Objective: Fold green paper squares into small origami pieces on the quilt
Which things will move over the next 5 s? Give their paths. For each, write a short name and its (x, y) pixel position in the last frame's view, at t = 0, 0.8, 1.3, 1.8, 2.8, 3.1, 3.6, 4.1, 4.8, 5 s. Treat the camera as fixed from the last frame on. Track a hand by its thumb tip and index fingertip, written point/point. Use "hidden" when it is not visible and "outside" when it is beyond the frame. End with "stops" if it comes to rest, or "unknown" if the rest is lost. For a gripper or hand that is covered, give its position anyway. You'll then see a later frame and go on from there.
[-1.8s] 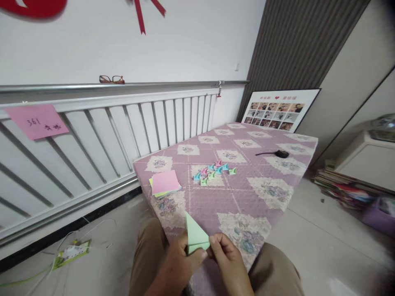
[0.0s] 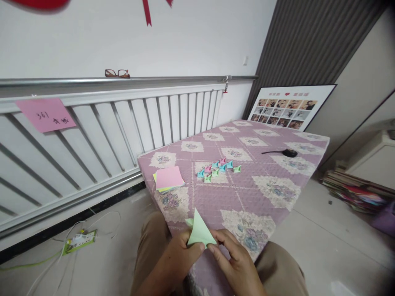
light green origami paper: (200, 231) (202, 231) (201, 231) (200, 231) (209, 235) (205, 235) (204, 239) (200, 251) (209, 244) (210, 235)
left hand: (204, 246)/(211, 245) (200, 243)/(203, 248) (199, 241)/(197, 248) (200, 247)/(204, 233) (191, 246)/(200, 239) (189, 237)/(197, 238) (196, 247)/(209, 244) (194, 249)/(193, 252) (204, 245)/(201, 246) (205, 238)/(204, 238)
right hand: (211, 243)/(204, 232) (209, 236)/(209, 247) (208, 235)/(209, 240) (208, 242)/(210, 236) (210, 243)/(210, 248) (214, 243)/(211, 244) (212, 245)/(208, 246) (205, 242)/(196, 249) (210, 237)/(209, 238) (213, 226)/(214, 231)

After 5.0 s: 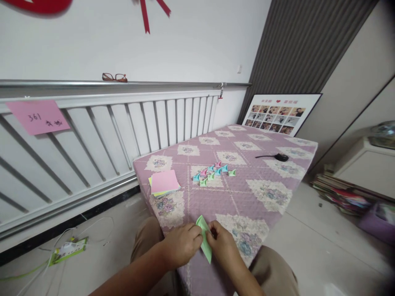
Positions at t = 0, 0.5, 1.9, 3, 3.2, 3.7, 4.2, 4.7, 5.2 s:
light green origami paper: (205, 239) (205, 234) (203, 228) (202, 237) (201, 238) (201, 237) (200, 235) stops
left hand: (200, 243)/(199, 242) (197, 232)/(201, 225) (197, 229)/(201, 226) (192, 234)/(201, 221) (190, 233)/(200, 224) (189, 239)/(198, 227) (193, 236)/(198, 225) (191, 235)/(198, 225) (191, 247)/(196, 236)
right hand: (208, 231)/(208, 235) (211, 231)/(207, 228) (206, 224)/(205, 224) (211, 234)/(201, 227) (214, 234)/(203, 229) (209, 230)/(200, 225) (208, 232)/(202, 227) stops

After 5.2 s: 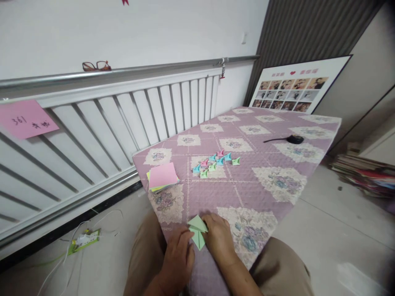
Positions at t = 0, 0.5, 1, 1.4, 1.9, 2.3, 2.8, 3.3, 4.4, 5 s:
light green origami paper: (197, 230) (198, 225) (197, 226) (197, 223) stops
left hand: (188, 245)/(194, 233) (205, 256)/(204, 232) (208, 253)/(205, 236) (199, 237)/(203, 234) (193, 235)/(198, 230) (190, 235)/(195, 233) (190, 235)/(195, 234) (191, 235)/(195, 235) (194, 238)/(200, 235) (192, 237)/(201, 225)
right hand: (207, 228)/(202, 224) (207, 225)/(201, 223) (210, 231)/(199, 222) (207, 236)/(199, 219) (204, 211)/(201, 214) (203, 211)/(201, 214) (203, 212)/(201, 213) (203, 211)/(201, 213) (202, 210)/(201, 213) (199, 214)/(195, 209)

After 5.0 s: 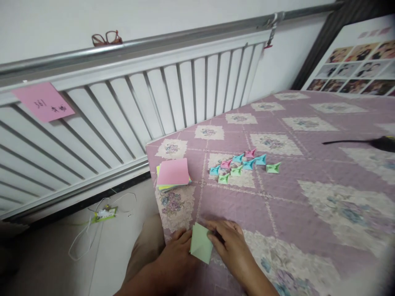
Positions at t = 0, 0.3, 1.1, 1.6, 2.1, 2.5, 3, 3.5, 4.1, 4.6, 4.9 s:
light green origami paper: (201, 243) (200, 242) (200, 241) (200, 240) (203, 245) (233, 213) (268, 180) (277, 182) (283, 187) stops
left hand: (197, 260)/(211, 249) (194, 263)/(208, 248) (186, 244)/(190, 240) (190, 244)/(193, 228) (194, 232)/(196, 232) (228, 203)/(228, 205) (264, 172)/(261, 172) (266, 179)/(265, 177) (270, 182)/(275, 184) (273, 184)/(282, 188) (271, 183)/(284, 188)
right hand: (210, 234)/(205, 226) (207, 231)/(203, 225) (208, 231)/(203, 228) (207, 233)/(207, 230) (209, 235)/(209, 237) (245, 210)/(244, 202) (272, 174)/(267, 177) (280, 181)/(276, 185) (290, 185)/(287, 182) (295, 186)/(290, 186) (290, 188)/(286, 189)

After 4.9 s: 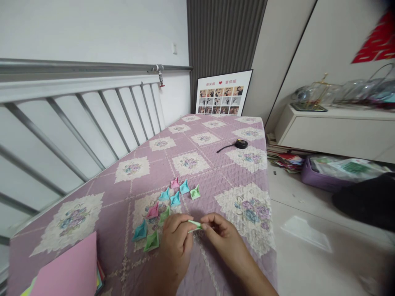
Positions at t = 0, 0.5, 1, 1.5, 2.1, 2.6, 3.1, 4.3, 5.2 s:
light green origami paper: (195, 225) (194, 236) (190, 224) (189, 222) (186, 222) (187, 225) (187, 226) (185, 226) (181, 219)
left hand: (186, 229)/(197, 229) (184, 232)/(195, 233) (182, 230)/(195, 230) (181, 219)/(168, 200) (178, 216)/(182, 213) (180, 217)/(182, 218) (178, 216)/(179, 219) (177, 216)/(179, 221) (175, 213)/(175, 216)
right hand: (202, 224)/(201, 224) (196, 234)/(195, 240) (197, 232)/(197, 239) (197, 228)/(199, 237) (192, 227)/(193, 229) (193, 239)/(196, 246) (196, 241)/(199, 249) (192, 241)/(192, 251) (190, 231)/(196, 237)

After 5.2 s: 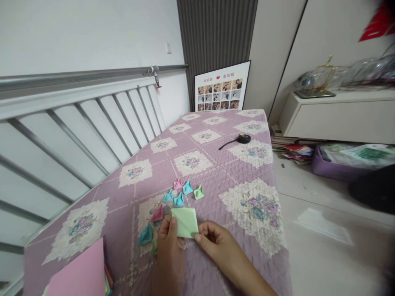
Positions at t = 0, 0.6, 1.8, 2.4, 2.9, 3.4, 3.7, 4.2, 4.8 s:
light green origami paper: (185, 222) (193, 210) (197, 219) (194, 221) (194, 221) (200, 216) stops
left hand: (177, 215)/(178, 219) (197, 222)/(198, 219) (199, 224)/(199, 221) (195, 221)/(195, 216) (195, 221)/(196, 220) (206, 230)/(205, 232) (207, 232)/(205, 238) stops
right hand: (194, 234)/(201, 239) (199, 219)/(200, 233) (205, 219)/(207, 228) (204, 217)/(210, 218) (200, 222)/(206, 234) (206, 217)/(214, 231) (208, 216)/(215, 230) (205, 218)/(212, 232) (203, 220)/(208, 232)

